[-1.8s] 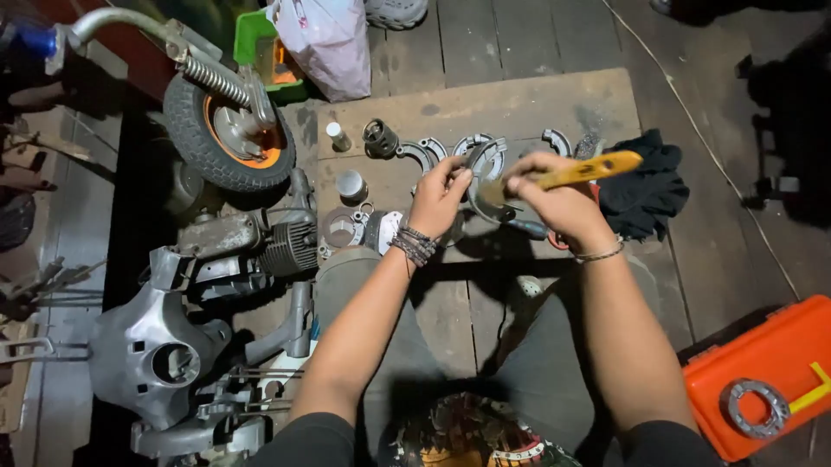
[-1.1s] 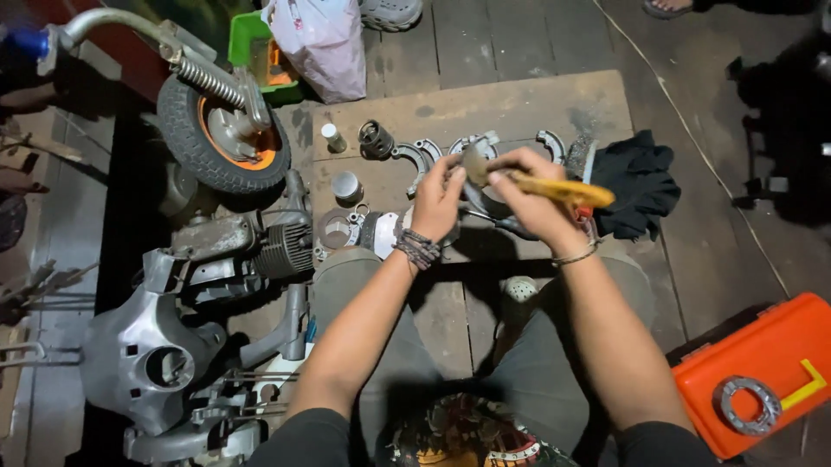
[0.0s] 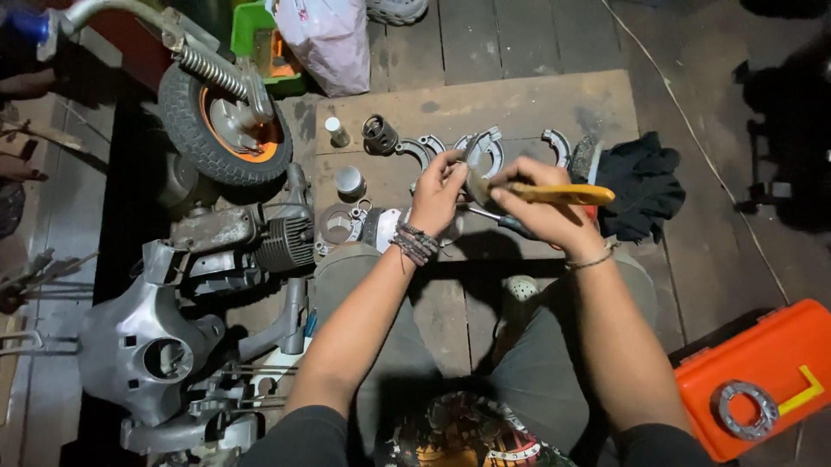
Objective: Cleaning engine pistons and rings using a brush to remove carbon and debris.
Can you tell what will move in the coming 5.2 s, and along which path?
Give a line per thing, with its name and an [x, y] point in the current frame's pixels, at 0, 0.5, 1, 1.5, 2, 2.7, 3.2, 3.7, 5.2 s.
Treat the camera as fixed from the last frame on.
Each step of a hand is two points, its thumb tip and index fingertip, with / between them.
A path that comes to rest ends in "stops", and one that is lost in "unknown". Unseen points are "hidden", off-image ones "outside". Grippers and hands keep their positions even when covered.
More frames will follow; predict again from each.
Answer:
yellow-handled paintbrush: [535, 193] [535, 193] [528, 201] [531, 202] [534, 196] [567, 181] [521, 197] [525, 193] [550, 183]
curved metal brake shoe: [466, 166] [466, 167] [458, 160] [461, 162] [466, 162] [459, 160] [452, 159] [439, 151] [441, 160]
left hand: [461, 167]/[463, 154] [468, 171]/[466, 153] [456, 164]/[452, 150] [460, 166]/[457, 149] [462, 169]/[460, 153] [448, 159]/[447, 145] [448, 163]/[445, 148] [437, 160]/[429, 144] [424, 152]/[421, 143]
right hand: [497, 196]/[496, 184] [498, 203]/[497, 192] [487, 204]/[488, 192] [491, 199]/[489, 187] [490, 198]/[489, 186] [514, 173]/[512, 165] [487, 201]/[486, 195] [485, 191]/[489, 185] [506, 180]/[503, 165]

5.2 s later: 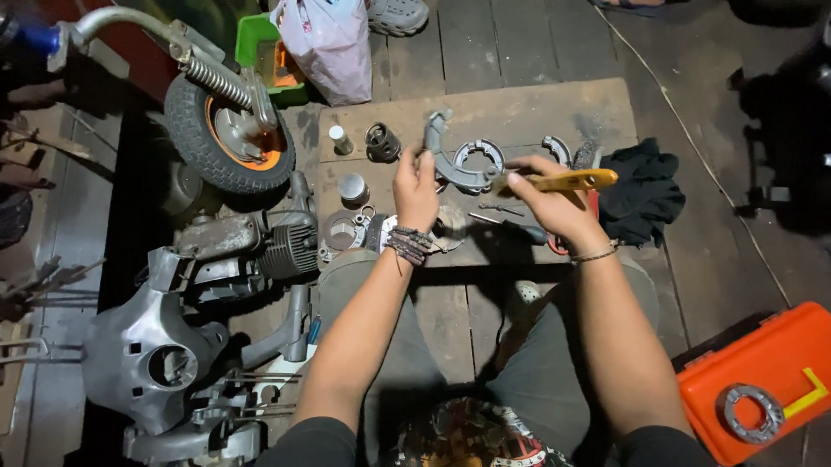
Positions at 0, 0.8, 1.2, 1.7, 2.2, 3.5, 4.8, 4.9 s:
yellow-handled paintbrush: [553, 183] [497, 211] [559, 187] [572, 181] [557, 186] [555, 192] [546, 180] [561, 178]
curved metal brake shoe: [444, 162] [452, 162] [482, 191] [484, 199] [486, 197] [483, 208] [446, 173] [446, 173]
left hand: [427, 154]/[425, 145] [440, 150]/[426, 140] [475, 177]/[471, 159] [481, 190]/[473, 164] [476, 179]/[477, 161] [477, 192]/[484, 179] [430, 161]/[426, 131] [430, 161]/[427, 131]
right hand: [510, 180]/[506, 166] [473, 204]/[487, 194] [520, 167]/[516, 159] [516, 167]/[512, 159] [506, 163]/[505, 160] [504, 173]/[503, 169] [502, 198]/[499, 201] [505, 179]/[503, 183]

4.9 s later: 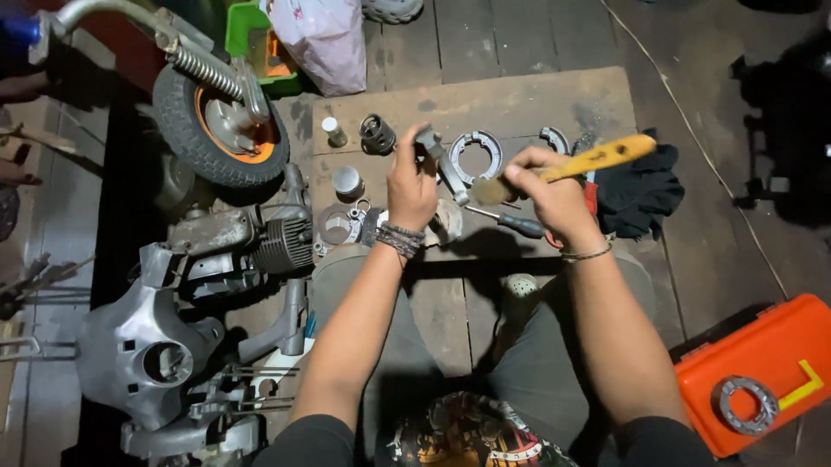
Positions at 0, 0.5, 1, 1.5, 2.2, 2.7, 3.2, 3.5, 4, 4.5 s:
yellow-handled paintbrush: [561, 170] [547, 191] [521, 179] [534, 169] [555, 173] [570, 174] [549, 188] [554, 189] [557, 190] [549, 190]
curved metal brake shoe: [444, 165] [421, 153] [416, 142] [421, 146] [432, 149] [453, 148] [450, 175] [476, 190] [470, 188] [458, 184]
left hand: [427, 152]/[424, 122] [418, 140]/[401, 122] [403, 129]/[391, 139] [411, 139]/[409, 145] [415, 136]/[394, 119] [434, 136]/[422, 118] [441, 153]/[441, 130] [467, 166]/[457, 132] [467, 169]/[456, 136] [451, 169]/[445, 142]
right hand: [504, 171]/[502, 175] [491, 179]/[488, 171] [476, 171]/[474, 170] [489, 150]/[483, 154] [504, 158]/[503, 159] [518, 154]/[517, 152] [484, 184]/[487, 182] [496, 176]/[499, 170] [500, 182]/[505, 177] [487, 195]/[491, 193]

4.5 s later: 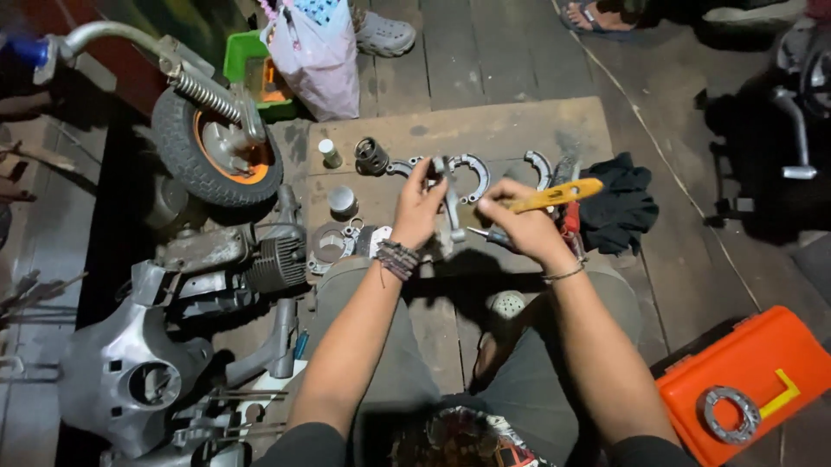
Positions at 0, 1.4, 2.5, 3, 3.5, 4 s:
yellow-handled paintbrush: [535, 201] [507, 211] [506, 205] [554, 207] [499, 234] [581, 188]
left hand: [442, 183]/[436, 158] [430, 167]/[438, 157] [433, 174]/[449, 174] [439, 177]/[441, 175] [444, 184]/[459, 182] [450, 177]/[456, 174]
right hand: [477, 206]/[481, 205] [461, 214]/[465, 211] [460, 225]/[461, 225] [511, 177]/[513, 174] [462, 204]/[464, 198] [543, 156]/[539, 161]

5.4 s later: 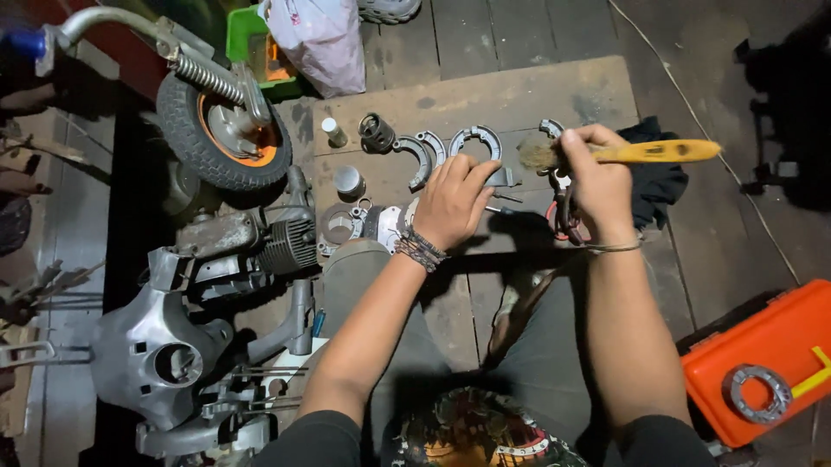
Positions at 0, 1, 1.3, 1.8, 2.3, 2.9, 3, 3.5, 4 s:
yellow-handled paintbrush: [615, 153] [608, 168] [596, 170] [506, 207] [583, 164] [505, 199] [527, 186] [525, 186] [539, 179]
curved metal brake shoe: [491, 178] [465, 165] [475, 190] [449, 166] [446, 178] [443, 183] stops
left hand: [493, 188]/[498, 160] [461, 163]/[472, 151] [468, 167]/[470, 154] [435, 156]/[435, 143] [423, 153]/[429, 138] [428, 155]/[441, 143] [427, 153]/[441, 141] [419, 155]/[434, 144] [414, 147]/[432, 140]
right hand: [564, 135]/[558, 146] [566, 137]/[560, 146] [555, 137]/[553, 139] [474, 204]/[469, 197] [538, 149]/[539, 136] [463, 199]/[461, 189] [475, 194]/[475, 183] [478, 207]/[476, 198] [497, 197]/[489, 192]

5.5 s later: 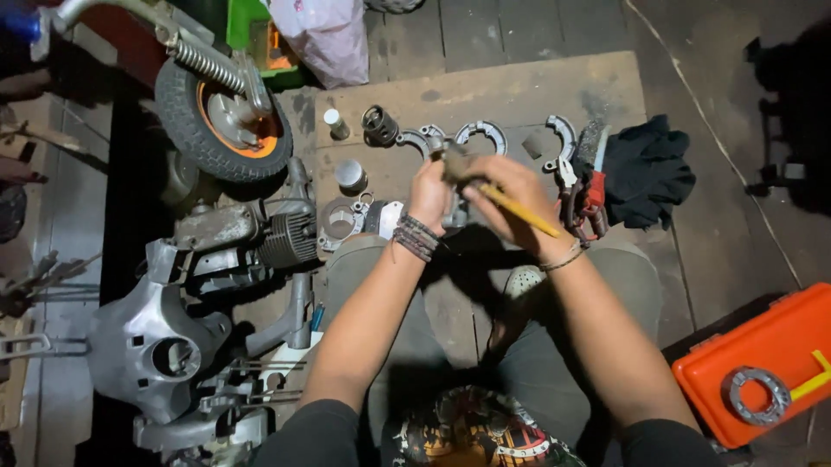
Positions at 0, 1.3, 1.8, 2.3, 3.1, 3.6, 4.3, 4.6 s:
yellow-handled paintbrush: [499, 196] [554, 182] [542, 185] [519, 193] [522, 191] [541, 186] [553, 181] [558, 178]
curved metal brake shoe: [451, 184] [466, 185] [472, 191] [467, 190] [453, 184] [444, 175] [418, 163] [417, 161]
left hand: [439, 158]/[448, 150] [465, 157]/[469, 147] [461, 165]/[469, 149] [452, 163]/[464, 162] [439, 151]/[447, 139] [422, 147]/[437, 141] [388, 140]/[390, 132] [388, 139]/[390, 130]
right hand: [463, 189]/[459, 176] [515, 165]/[509, 154] [504, 162]/[501, 148] [482, 172]/[473, 160] [476, 193]/[468, 182] [497, 200]/[487, 197] [496, 181]/[494, 168] [502, 179]/[499, 166]

